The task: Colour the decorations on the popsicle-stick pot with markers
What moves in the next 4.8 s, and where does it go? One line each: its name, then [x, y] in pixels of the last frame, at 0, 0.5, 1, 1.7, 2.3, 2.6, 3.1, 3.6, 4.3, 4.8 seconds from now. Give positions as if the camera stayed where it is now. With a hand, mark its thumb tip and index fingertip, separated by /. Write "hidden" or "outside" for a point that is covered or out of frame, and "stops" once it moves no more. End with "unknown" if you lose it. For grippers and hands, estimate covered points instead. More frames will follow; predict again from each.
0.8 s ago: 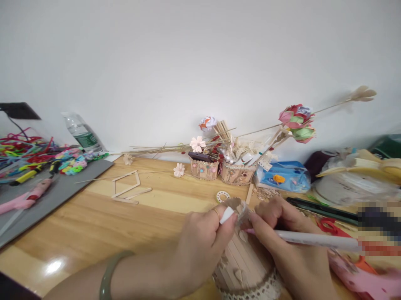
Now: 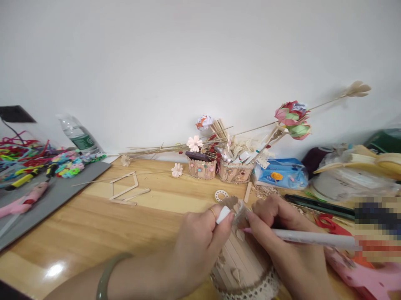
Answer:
white marker with pink tip: [304, 238] [304, 238] [305, 237] [309, 245] [308, 246] [307, 246] [307, 248] [306, 248] [310, 245] [300, 247]
right hand: [248, 210]/[271, 236] [247, 211]/[271, 236] [251, 210]/[276, 236] [249, 213]/[273, 242] [248, 214]/[273, 243] [247, 215]/[270, 242] [247, 218]/[271, 245] [247, 217]/[272, 245] [250, 215]/[274, 245] [244, 216]/[267, 241]

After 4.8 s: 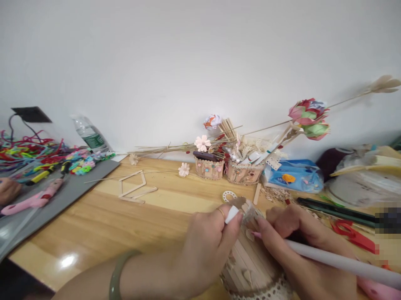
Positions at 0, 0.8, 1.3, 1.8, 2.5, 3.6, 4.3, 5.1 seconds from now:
white marker with pink tip: [323, 257] [314, 256] [312, 256] [310, 257] [312, 258] [317, 258] [324, 254] [336, 242]
right hand: [257, 220]/[284, 248] [253, 221]/[276, 246] [251, 222]/[275, 246] [251, 227]/[277, 251] [253, 227]/[283, 252] [256, 223]/[285, 254] [259, 221]/[289, 252] [265, 203]/[284, 224]

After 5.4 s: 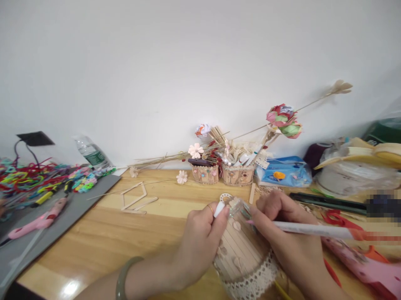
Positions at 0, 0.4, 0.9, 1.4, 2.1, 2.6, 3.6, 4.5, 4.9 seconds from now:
white marker with pink tip: [303, 229] [294, 232] [290, 231] [293, 231] [294, 232] [293, 232] [291, 231] [292, 236] [291, 235]
right hand: [250, 205]/[274, 228] [242, 209]/[262, 230] [244, 208]/[263, 230] [246, 210]/[266, 230] [244, 210]/[265, 232] [245, 211]/[266, 233] [242, 209]/[263, 230] stops

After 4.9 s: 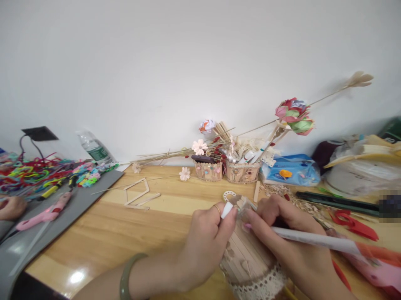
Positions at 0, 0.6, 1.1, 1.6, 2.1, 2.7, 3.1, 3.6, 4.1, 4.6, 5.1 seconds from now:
popsicle-stick pot with lace trim: [250, 251] [250, 251] [250, 250] [250, 251] [250, 251] [251, 251] [250, 250] [251, 252] [234, 218] [231, 212] [240, 243]
white marker with pink tip: [305, 238] [305, 237] [304, 238] [303, 238] [306, 238] [305, 237] [305, 235] [308, 241] [339, 218] [315, 229] [296, 250]
white marker cap: [226, 210] [226, 210] [226, 210] [227, 210] [226, 211] [226, 210] [226, 210] [226, 210] [213, 190] [211, 185] [221, 199]
left hand: [232, 209]/[225, 228] [232, 209]/[225, 228] [233, 210]/[225, 230] [232, 210]/[225, 228] [232, 209]/[225, 230] [232, 210]/[225, 229] [233, 209]/[226, 229] [233, 209]/[225, 230] [220, 191]/[209, 205] [219, 186]/[208, 201] [230, 198]/[221, 217]
right hand: [249, 210]/[274, 234] [249, 210]/[273, 234] [246, 212]/[269, 234] [245, 213]/[268, 235] [250, 214]/[277, 238] [248, 211]/[271, 232] [249, 210]/[270, 231] [248, 214]/[272, 238] [292, 192]/[308, 213] [268, 206]/[277, 219] [248, 220]/[271, 241]

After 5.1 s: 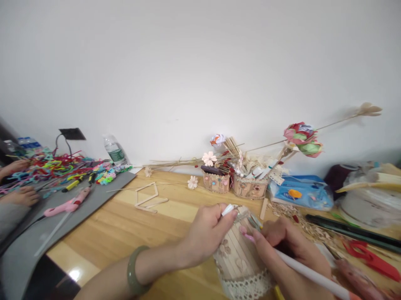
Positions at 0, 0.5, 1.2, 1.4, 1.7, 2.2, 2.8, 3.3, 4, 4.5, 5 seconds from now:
white marker with pink tip: [296, 266] [291, 261] [295, 266] [296, 267] [298, 263] [298, 262] [297, 264] [296, 264] [294, 265] [297, 268] [326, 271]
left hand: [236, 210]/[226, 227] [235, 210]/[226, 227] [235, 211]/[225, 229] [235, 211]/[224, 228] [236, 212]/[225, 229] [237, 212]/[226, 229] [236, 212]/[225, 229] [236, 213]/[226, 229] [236, 212]/[225, 229] [236, 213]/[224, 230] [238, 215]/[233, 235]
right hand: [251, 232]/[273, 256] [250, 233]/[268, 255] [252, 237]/[273, 259] [253, 238]/[273, 258] [255, 232]/[273, 253] [253, 230]/[270, 250] [252, 231]/[266, 251] [249, 234]/[265, 254] [254, 232]/[274, 258] [257, 231]/[277, 257] [272, 228]/[295, 256]

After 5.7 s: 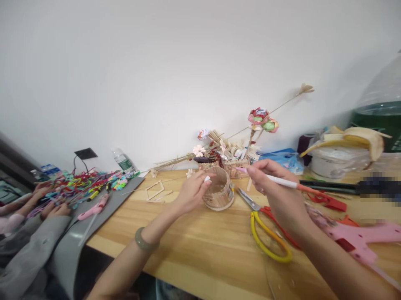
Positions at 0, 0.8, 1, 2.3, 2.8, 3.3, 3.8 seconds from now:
white marker with pink tip: [276, 179] [307, 262] [315, 285] [271, 186] [261, 189] [264, 198] [248, 184]
white marker cap: [207, 179] [252, 268] [258, 274] hidden hidden hidden hidden
left hand: [210, 181]/[217, 179] [264, 280]/[272, 286] [268, 288]/outside [226, 192]/[232, 199] [221, 156]/[227, 156] [221, 157]/[225, 159] [224, 144]/[226, 145]

